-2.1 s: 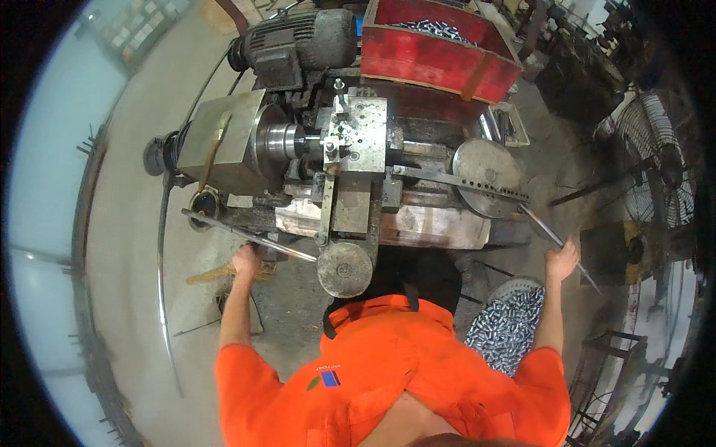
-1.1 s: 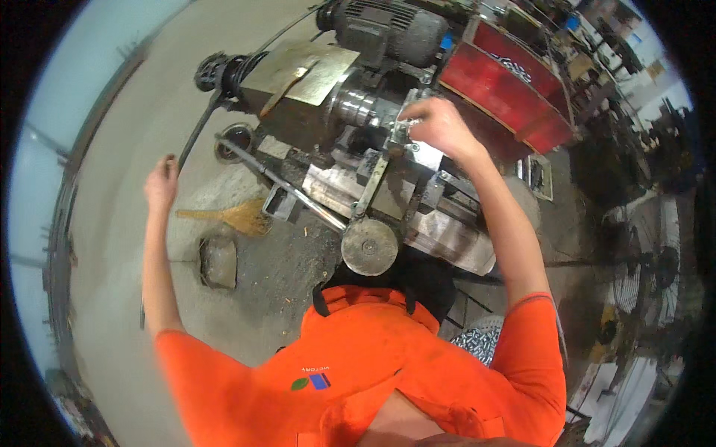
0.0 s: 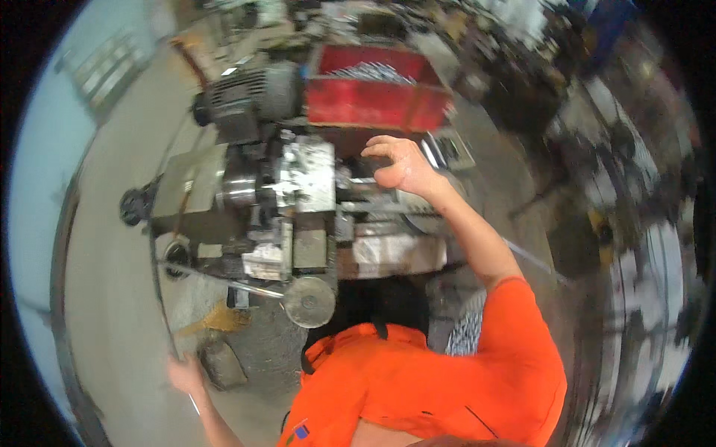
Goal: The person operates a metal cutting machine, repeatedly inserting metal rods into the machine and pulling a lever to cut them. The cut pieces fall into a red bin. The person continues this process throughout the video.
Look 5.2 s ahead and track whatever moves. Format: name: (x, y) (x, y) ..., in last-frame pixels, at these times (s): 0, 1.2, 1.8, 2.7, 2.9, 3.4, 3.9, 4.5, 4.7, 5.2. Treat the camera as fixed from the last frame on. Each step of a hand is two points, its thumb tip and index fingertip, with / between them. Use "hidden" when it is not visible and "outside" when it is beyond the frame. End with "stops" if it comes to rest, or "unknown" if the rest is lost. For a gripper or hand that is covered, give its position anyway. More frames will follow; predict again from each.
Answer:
long steel clamping lever: (160, 304) (187, 303) (187, 303) (187, 303) (162, 326) (168, 325) (140, 313) (149, 340) (147, 327) (147, 327)
short shiny metal piece: hidden (481, 307) (379, 269) (283, 211) (269, 190) stops
left hand: (183, 353)/(170, 356) (159, 316)/(159, 321) (342, 253)/(350, 262) (244, 275)/(239, 258) (163, 328)/(151, 319) (186, 356)/(181, 360) (137, 351)/(136, 351) (162, 316)/(149, 310) (224, 306)/(217, 303) (234, 296)/(236, 291)
right hand: (380, 175)/(368, 154) (482, 305)/(485, 301) (398, 297)/(381, 279) (307, 232)/(296, 224) (277, 199)/(276, 194) (273, 201)/(268, 197) (279, 201)/(273, 193) (350, 168)/(330, 160) (395, 175)/(377, 171) (464, 205)/(452, 199)

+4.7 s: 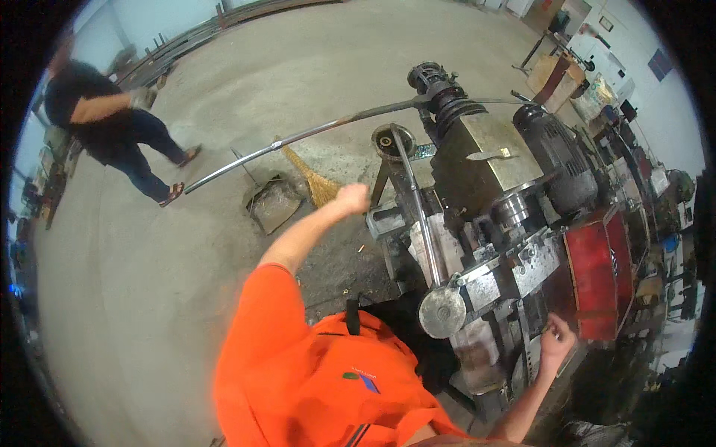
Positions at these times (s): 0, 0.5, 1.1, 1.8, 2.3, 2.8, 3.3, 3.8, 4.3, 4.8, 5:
steel feed lever with large disc: hidden hidden (510, 429) (477, 446) (456, 419) (460, 433) (499, 442) stops
steel cross-slide lever with small disc: (418, 203) (418, 203) (418, 203) (418, 203) (412, 201) (404, 200) (412, 205) stops
small black switch handle: (386, 221) (392, 206) (388, 206) hidden hidden hidden (378, 215) (381, 211) (383, 212) stops
left hand: (367, 204)/(365, 194) (377, 210)/(382, 209) (375, 209)/(379, 204) (388, 153)/(384, 159) (404, 165)/(399, 165) (382, 154)/(379, 161) (375, 215)/(366, 206) (373, 212)/(370, 198) (376, 214)/(370, 202) stops
right hand: (552, 330)/(552, 315) (534, 390)/(536, 378) (499, 434)/(515, 430) outside (409, 436)/(410, 428) outside (491, 445)/(503, 445) stops

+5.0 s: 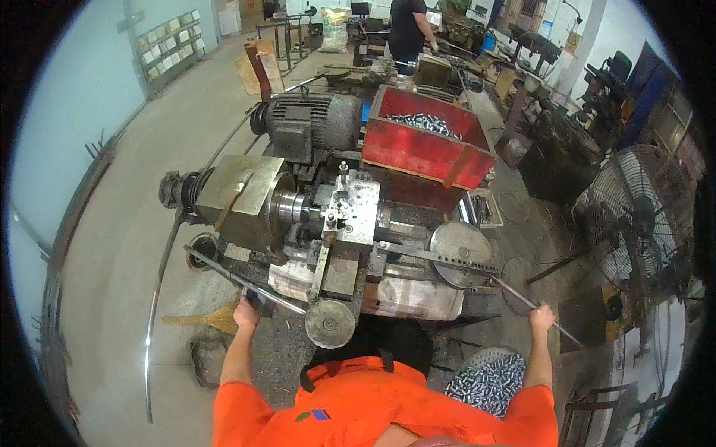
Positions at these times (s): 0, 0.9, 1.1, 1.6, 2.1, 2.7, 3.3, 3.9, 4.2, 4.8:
long steel clamping lever: (156, 296) (156, 296) (156, 296) (156, 296) (156, 296) (171, 304) (179, 290) (181, 295) (181, 283) (176, 301)
short shiny metal piece: (314, 210) (314, 210) (314, 210) (314, 210) (307, 209) (302, 208) (422, 107) hidden hidden hidden
left hand: (254, 306)/(246, 303) (255, 303)/(245, 302) (257, 302)/(246, 301) (255, 306)/(246, 302) (142, 307)/(139, 308) (173, 334)/(171, 347) (188, 325)/(187, 327) (187, 327)/(187, 320) (186, 325)/(185, 320) (180, 323)/(174, 326)
right hand: (533, 312)/(540, 303) (533, 313)/(540, 303) (530, 312)/(540, 301) (507, 268)/(508, 249) (315, 228)/(316, 221) (308, 221)/(309, 213) (416, 139)/(410, 119) (483, 246)/(482, 233) (530, 283)/(532, 284) (520, 282)/(525, 282)

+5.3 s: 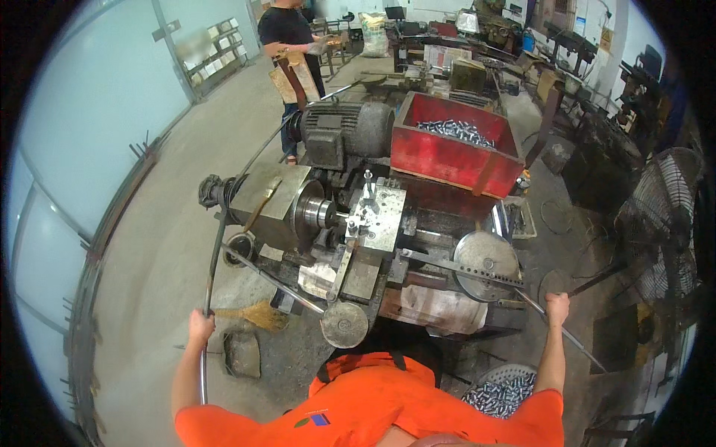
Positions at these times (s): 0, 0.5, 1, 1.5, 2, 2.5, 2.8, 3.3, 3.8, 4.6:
long steel clamping lever: (208, 296) (210, 295) (208, 292) (208, 294) (206, 294) (203, 282) (217, 268) (224, 271) (224, 271) (212, 273)
left hand: (212, 314)/(210, 320) (213, 314)/(209, 317) (213, 315)/(215, 314) (215, 312)/(216, 310) (214, 312)/(217, 310) (218, 290)/(220, 283) (224, 278)/(227, 273) (211, 272)/(215, 268) (214, 285)/(215, 282) (215, 285)/(217, 282)
right hand: (550, 297)/(555, 297) (549, 297)/(556, 298) (549, 295)/(555, 296) (550, 294)/(556, 296) (549, 293)/(556, 295) (558, 315)/(564, 309) (546, 378)/(555, 371) (527, 406)/(529, 405) (509, 393)/(518, 390) (508, 390)/(518, 387)

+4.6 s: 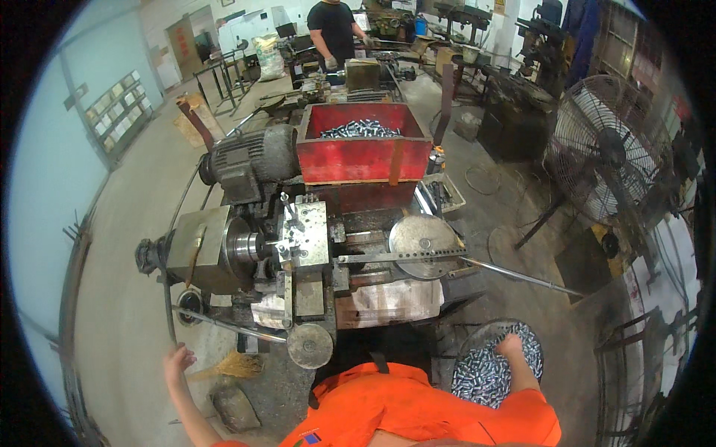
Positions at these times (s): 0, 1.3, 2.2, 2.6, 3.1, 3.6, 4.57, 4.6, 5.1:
long steel clamping lever: (172, 335) (171, 335) (180, 353) stops
short shiny metal piece: hidden hidden (356, 319) (354, 323) (350, 328) (346, 333) (350, 332) stops
left hand: (181, 348)/(182, 344) (181, 346)/(180, 344) (351, 318)/(347, 323) (352, 320)/(347, 333) (351, 329)/(344, 332) (343, 339)/(340, 339) (347, 335)/(339, 338) stops
right hand: (497, 349)/(506, 343) (507, 345)/(508, 341) (370, 346)/(356, 331) (370, 346)/(356, 336) (363, 348)/(356, 341) (362, 352)/(351, 343) (366, 351)/(354, 342) (366, 351)/(354, 342) (365, 350)/(361, 344)

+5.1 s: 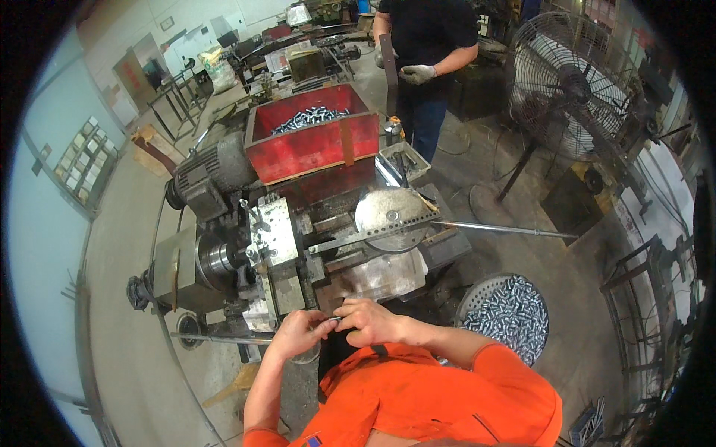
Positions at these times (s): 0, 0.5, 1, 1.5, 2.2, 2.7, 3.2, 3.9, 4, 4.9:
long steel clamping lever: (182, 375) (182, 375) (182, 375) (193, 388) (165, 379) (168, 380) (170, 380) (171, 380) (170, 379) (179, 381)
short shiny metal piece: (335, 320) (336, 319) (321, 290) (252, 245) (256, 247) stops
left hand: (333, 323)/(327, 326) (333, 322)/(327, 325) (227, 355)/(227, 348) (219, 410)/(216, 414) (171, 416)/(169, 414) (174, 415)/(173, 413) (177, 416)/(173, 414) (177, 414)/(174, 414) (173, 414)/(172, 413) (260, 359)/(253, 359)
right hand: (351, 335)/(346, 330) (351, 335)/(345, 331) (335, 313)/(317, 306) (252, 259)/(251, 255) (254, 263)/(254, 255) (254, 261)/(255, 257) (253, 262)/(254, 257) (254, 260)/(255, 256) (255, 261)/(256, 257) (415, 231)/(407, 218)

